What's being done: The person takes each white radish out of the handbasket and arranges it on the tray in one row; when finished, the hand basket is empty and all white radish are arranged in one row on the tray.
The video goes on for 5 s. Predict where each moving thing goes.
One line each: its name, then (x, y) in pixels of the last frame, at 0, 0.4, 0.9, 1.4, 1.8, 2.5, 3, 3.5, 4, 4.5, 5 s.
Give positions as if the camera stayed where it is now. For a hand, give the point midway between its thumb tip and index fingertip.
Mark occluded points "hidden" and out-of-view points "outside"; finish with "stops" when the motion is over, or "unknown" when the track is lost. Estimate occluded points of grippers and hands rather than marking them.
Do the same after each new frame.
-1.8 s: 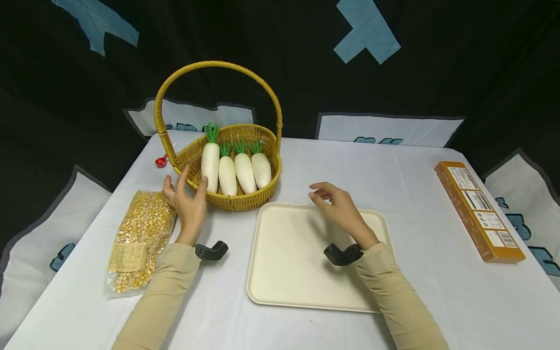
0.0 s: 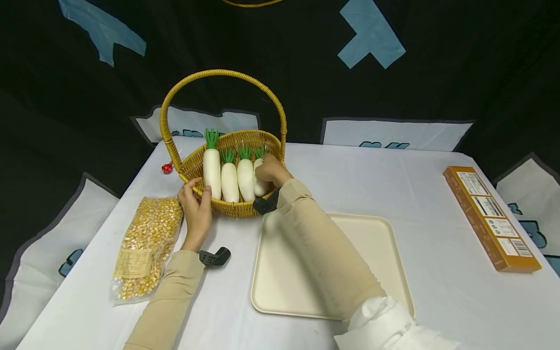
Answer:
white radish with green top: (261, 177) (256, 177) (253, 175) (262, 196) (278, 243) (273, 264) (264, 265) stops
right hand: (254, 163) (247, 165) (245, 164) (255, 186) (270, 231) (263, 251) (263, 252) (268, 239) (276, 173) (254, 143) (244, 162)

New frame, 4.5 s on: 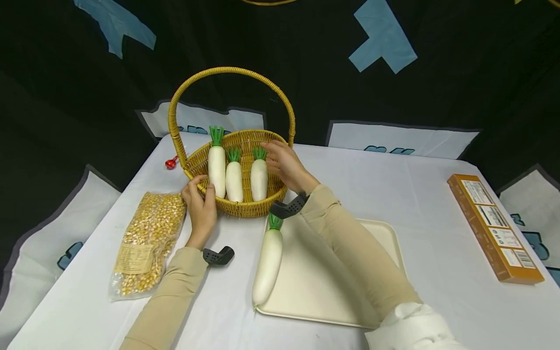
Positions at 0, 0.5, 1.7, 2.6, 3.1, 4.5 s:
white radish with green top: (259, 179) (260, 179) (251, 177) (271, 175) (310, 239) (317, 269)
right hand: (261, 143) (250, 161) (241, 169) (263, 173) (298, 233) (304, 267)

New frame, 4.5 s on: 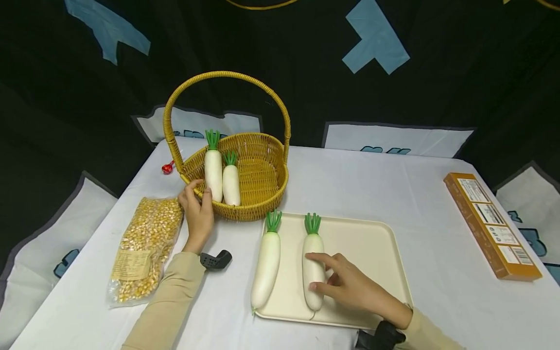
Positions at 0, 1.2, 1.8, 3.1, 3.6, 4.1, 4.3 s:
white radish with green top: (231, 185) (231, 185) (231, 183) (234, 173) (241, 170) (308, 193) (335, 211)
right hand: (301, 269) (261, 163) (231, 175) (227, 169) (237, 168) (303, 194) (329, 213)

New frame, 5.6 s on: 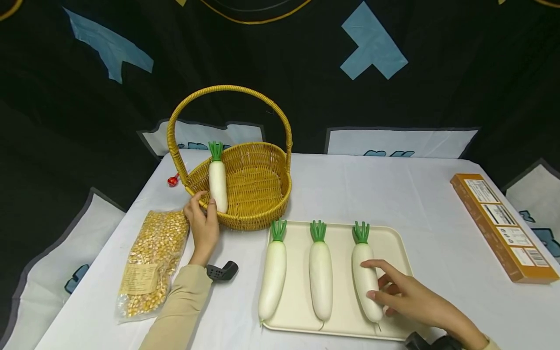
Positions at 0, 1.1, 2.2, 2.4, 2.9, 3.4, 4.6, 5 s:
right hand: (358, 276) (362, 266) (354, 227) (326, 213) (264, 179) (232, 176) (210, 191) (214, 183)

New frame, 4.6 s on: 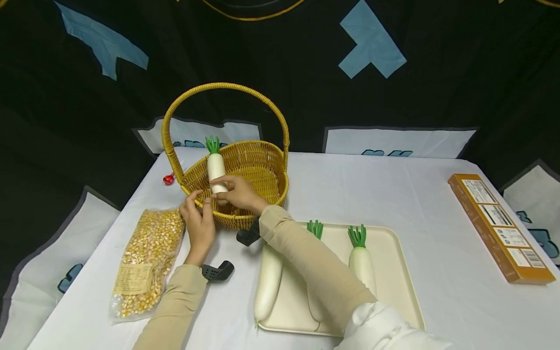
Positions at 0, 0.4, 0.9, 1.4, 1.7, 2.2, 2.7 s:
white radish with green top: (217, 177) (218, 176) (244, 174) (345, 209) (389, 253) (399, 285) (401, 287)
right hand: (206, 190) (210, 182) (241, 181) (344, 219) (385, 255) (393, 285) (393, 286)

